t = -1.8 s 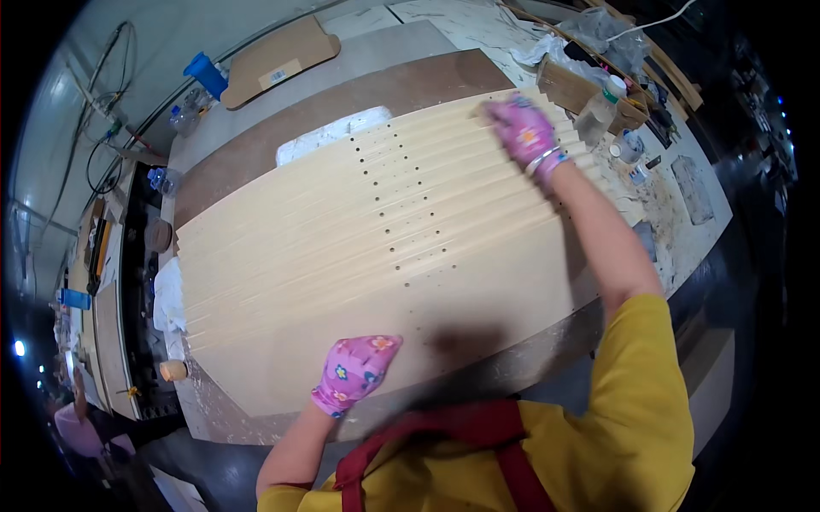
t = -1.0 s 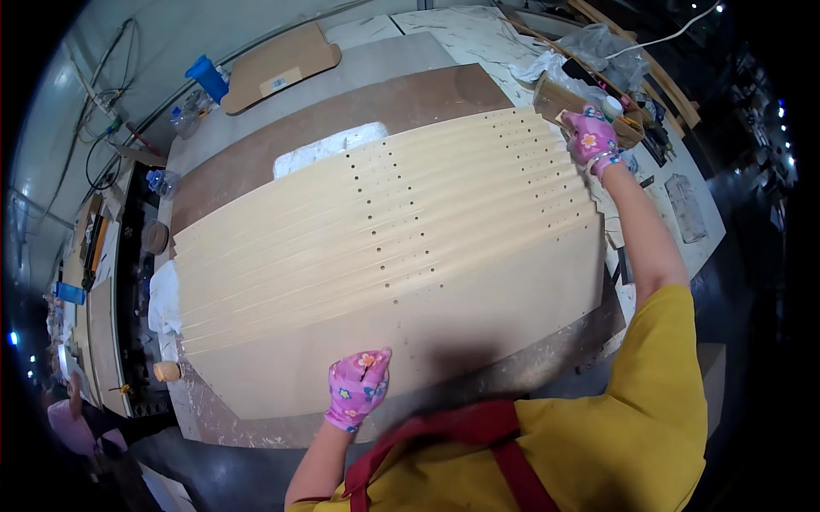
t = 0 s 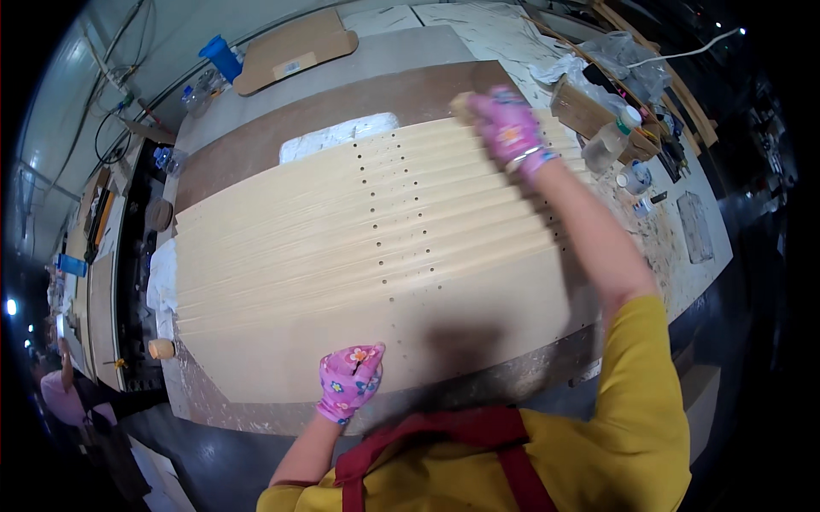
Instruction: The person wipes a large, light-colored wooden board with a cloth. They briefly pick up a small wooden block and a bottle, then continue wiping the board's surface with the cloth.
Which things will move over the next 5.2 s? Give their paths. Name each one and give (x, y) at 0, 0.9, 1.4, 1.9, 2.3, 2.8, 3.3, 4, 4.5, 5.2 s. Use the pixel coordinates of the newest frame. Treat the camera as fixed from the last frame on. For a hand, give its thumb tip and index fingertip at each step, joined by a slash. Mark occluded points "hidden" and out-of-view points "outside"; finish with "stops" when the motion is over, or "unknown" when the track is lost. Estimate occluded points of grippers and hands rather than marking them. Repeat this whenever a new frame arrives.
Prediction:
small yellowish sponge pad: (463, 106) (443, 151) (528, 160) (374, 186) (434, 170) (530, 159) (508, 155) (592, 148) (596, 155) (587, 153)
left hand: (373, 358)/(385, 348) (370, 360)/(381, 348) (371, 358)/(381, 345) (376, 363)/(387, 348) (382, 370)/(393, 354) (383, 373)/(395, 356) (378, 367)/(389, 355) stops
right hand: (476, 115)/(468, 104) (458, 163)/(446, 147) (549, 169)/(543, 146) (400, 187)/(394, 176) (455, 186)/(442, 165) (535, 168)/(524, 151) (516, 167)/(509, 156) (593, 158)/(588, 142) (605, 164)/(602, 150) (598, 165)/(591, 148)

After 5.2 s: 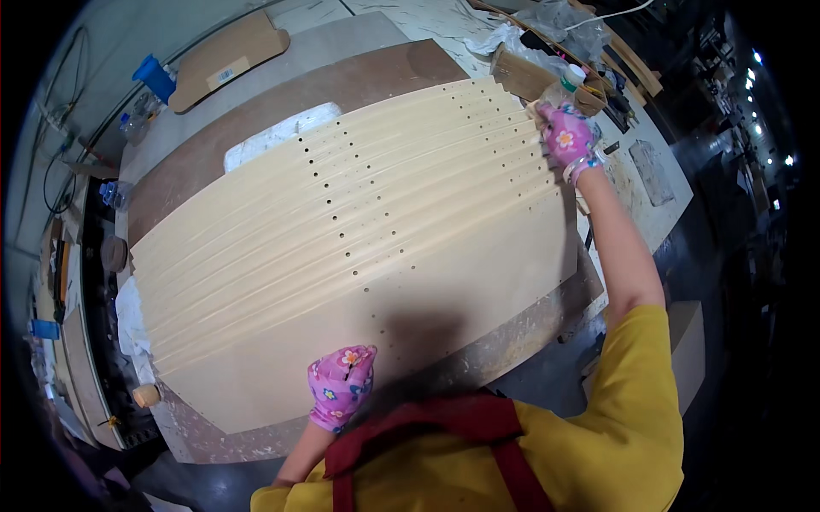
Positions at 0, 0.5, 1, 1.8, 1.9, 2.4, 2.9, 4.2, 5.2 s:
small yellowish sponge pad: (534, 114) (401, 176) (366, 209) (572, 147) (565, 145) (518, 286) (233, 410) (147, 381) (138, 383)
left hand: (365, 363)/(375, 352) (361, 360)/(373, 356) (370, 363)/(377, 350) (369, 361)/(380, 346) (360, 362)/(370, 349) (354, 354)/(357, 342) (239, 456)/(239, 448) (125, 392)/(124, 390) (135, 404)/(129, 400)
right hand: (547, 124)/(537, 109) (432, 190)/(408, 166) (399, 220)/(375, 198) (571, 153)/(571, 136) (568, 159)/(574, 138) (524, 299)/(527, 275) (240, 421)/(241, 392) (153, 390)/(144, 369) (142, 393)/(140, 372)

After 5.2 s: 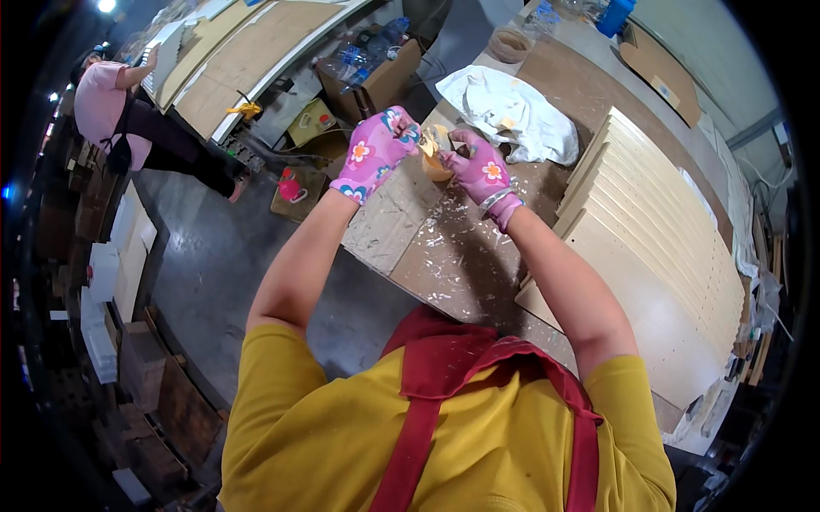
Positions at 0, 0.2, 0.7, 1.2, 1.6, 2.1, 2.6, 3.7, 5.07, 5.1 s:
small yellowish sponge pad: (441, 141) (453, 136) (457, 166) (454, 167) (460, 167) (457, 171) (456, 163) (470, 154) (491, 164) (498, 169)
narrow putty spatula: (427, 143) (422, 139) (416, 141) (420, 150) (427, 156) (440, 165) (433, 156) (422, 147) (424, 141) (424, 141)
left hand: (413, 147)/(413, 136) (408, 138)/(407, 128) (383, 128)/(382, 134) (388, 147)/(391, 151) (394, 158)/(397, 165) (404, 164)/(409, 168) (402, 156)/(406, 161) (405, 147)/(403, 145) (414, 144)/(420, 126) (406, 141)/(412, 125)
right hand: (441, 154)/(452, 137) (459, 149)/(458, 144) (474, 170)/(457, 169) (473, 171)/(451, 171) (480, 173)/(460, 171) (476, 177)/(456, 173) (477, 169)/(457, 165) (493, 160)/(468, 158) (525, 181)/(494, 164) (525, 186)/(495, 166)

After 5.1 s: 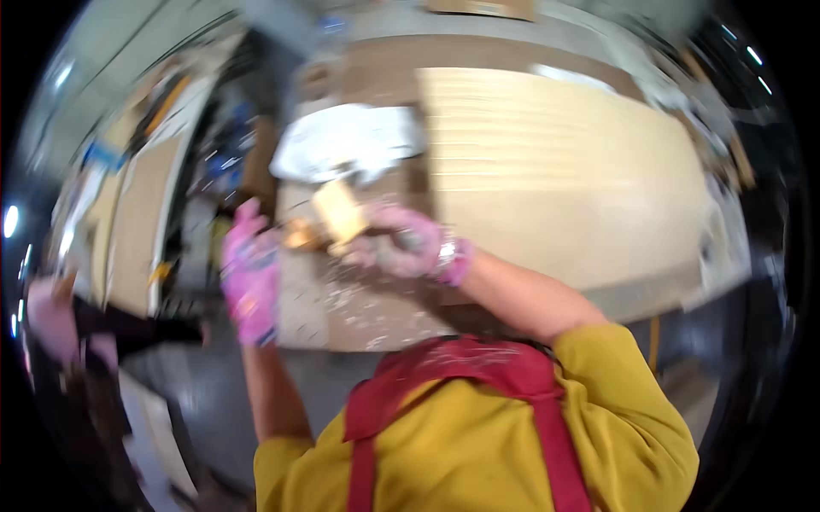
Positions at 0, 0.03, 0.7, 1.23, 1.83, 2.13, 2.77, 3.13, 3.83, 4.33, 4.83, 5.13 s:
small yellowish sponge pad: (338, 211) (345, 213) (688, 218) (679, 187) (690, 182) (709, 196) (703, 177) (701, 178) (712, 189) (681, 203) (621, 171) (658, 150)
left hand: (271, 237)/(267, 219) (260, 242)/(257, 225) (576, 276)/(587, 268) (607, 255)/(619, 246) (605, 254)/(618, 247) (601, 252)/(614, 247) (601, 253)/(615, 249) (595, 257)/(608, 250) (597, 253)/(609, 248) (599, 253)/(612, 248) stops
right hand: (373, 206)/(345, 207) (374, 213)/(345, 209) (686, 229)/(693, 215) (681, 196)/(685, 181) (689, 194)/(691, 180) (709, 205)/(711, 198) (696, 177)/(694, 169) (702, 185)/(700, 178) (711, 195)/(713, 186) (689, 217)/(689, 202) (633, 187)/(626, 177) (663, 159)/(662, 147)

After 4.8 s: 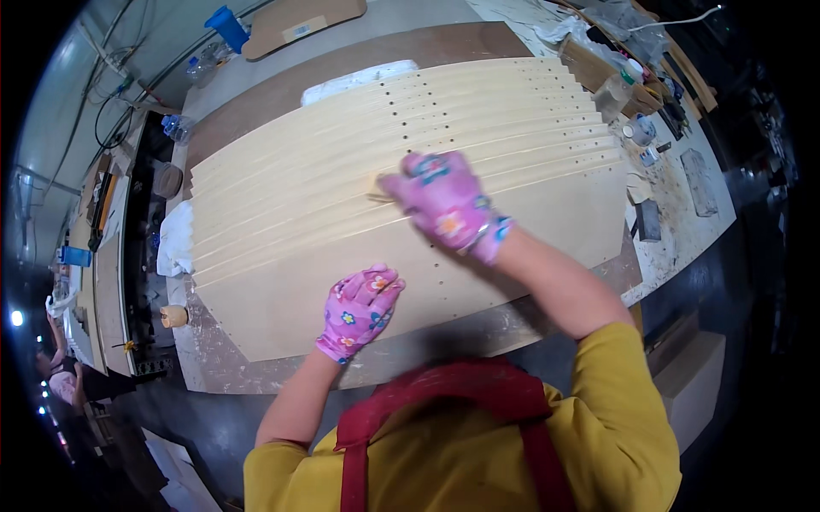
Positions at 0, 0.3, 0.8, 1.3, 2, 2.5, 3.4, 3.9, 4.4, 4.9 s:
small yellowish sponge pad: (379, 187) (453, 122) (388, 163) (549, 109) (411, 129) (580, 71) (525, 54) (384, 137) (269, 211) (408, 125)
left hand: (391, 293)/(401, 287) (393, 296)/(405, 286) (390, 302)/(399, 288) (386, 298)/(394, 296) (385, 299)/(394, 296) (387, 302)/(398, 296) (394, 303)/(399, 285) (400, 296)/(413, 278) (365, 323)/(377, 306) (364, 323)/(376, 307)
right hand: (407, 199)/(395, 189) (467, 131)/(460, 114) (418, 168)/(395, 155) (566, 122)/(557, 106) (444, 124)/(438, 117) (586, 78)/(584, 67) (536, 61)/(532, 44) (402, 144)/(384, 126) (290, 222)/(269, 203) (422, 133)/(413, 107)

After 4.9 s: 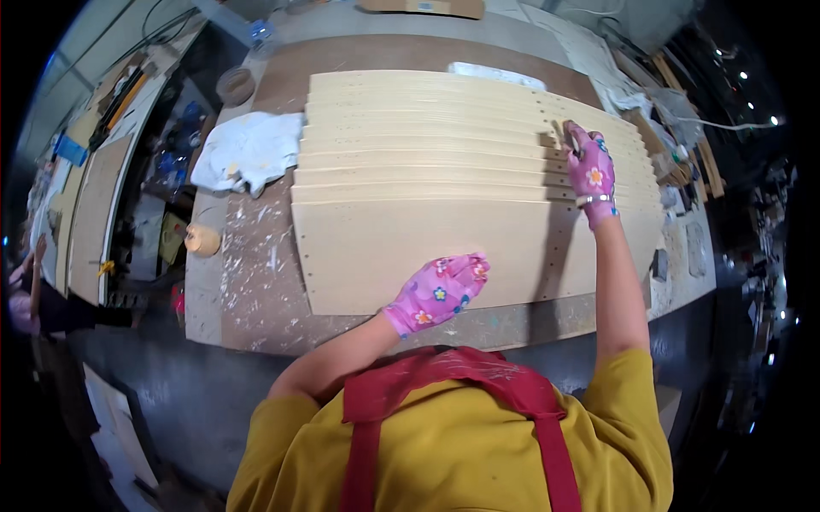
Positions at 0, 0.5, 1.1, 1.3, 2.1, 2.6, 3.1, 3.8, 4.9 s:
small yellowish sponge pad: (560, 136) (503, 139) (302, 191) (350, 140) (312, 59) (371, 74) (475, 85) (431, 90) (604, 113)
left hand: (466, 291)/(483, 277) (431, 303)/(449, 288) (414, 302)/(429, 287) (390, 296)/(402, 276) (343, 271)/(305, 238) (332, 268)/(305, 239) (324, 268)/(301, 244) (312, 274)/(288, 251) (289, 274)/(282, 263)
right hand: (570, 146)/(569, 125) (511, 161)/(508, 136) (338, 206)/(313, 188) (380, 150)/(363, 133) (335, 69)/(316, 57) (389, 87)/(380, 74) (482, 78)/(471, 82) (450, 92)/(455, 88) (605, 114)/(603, 118)

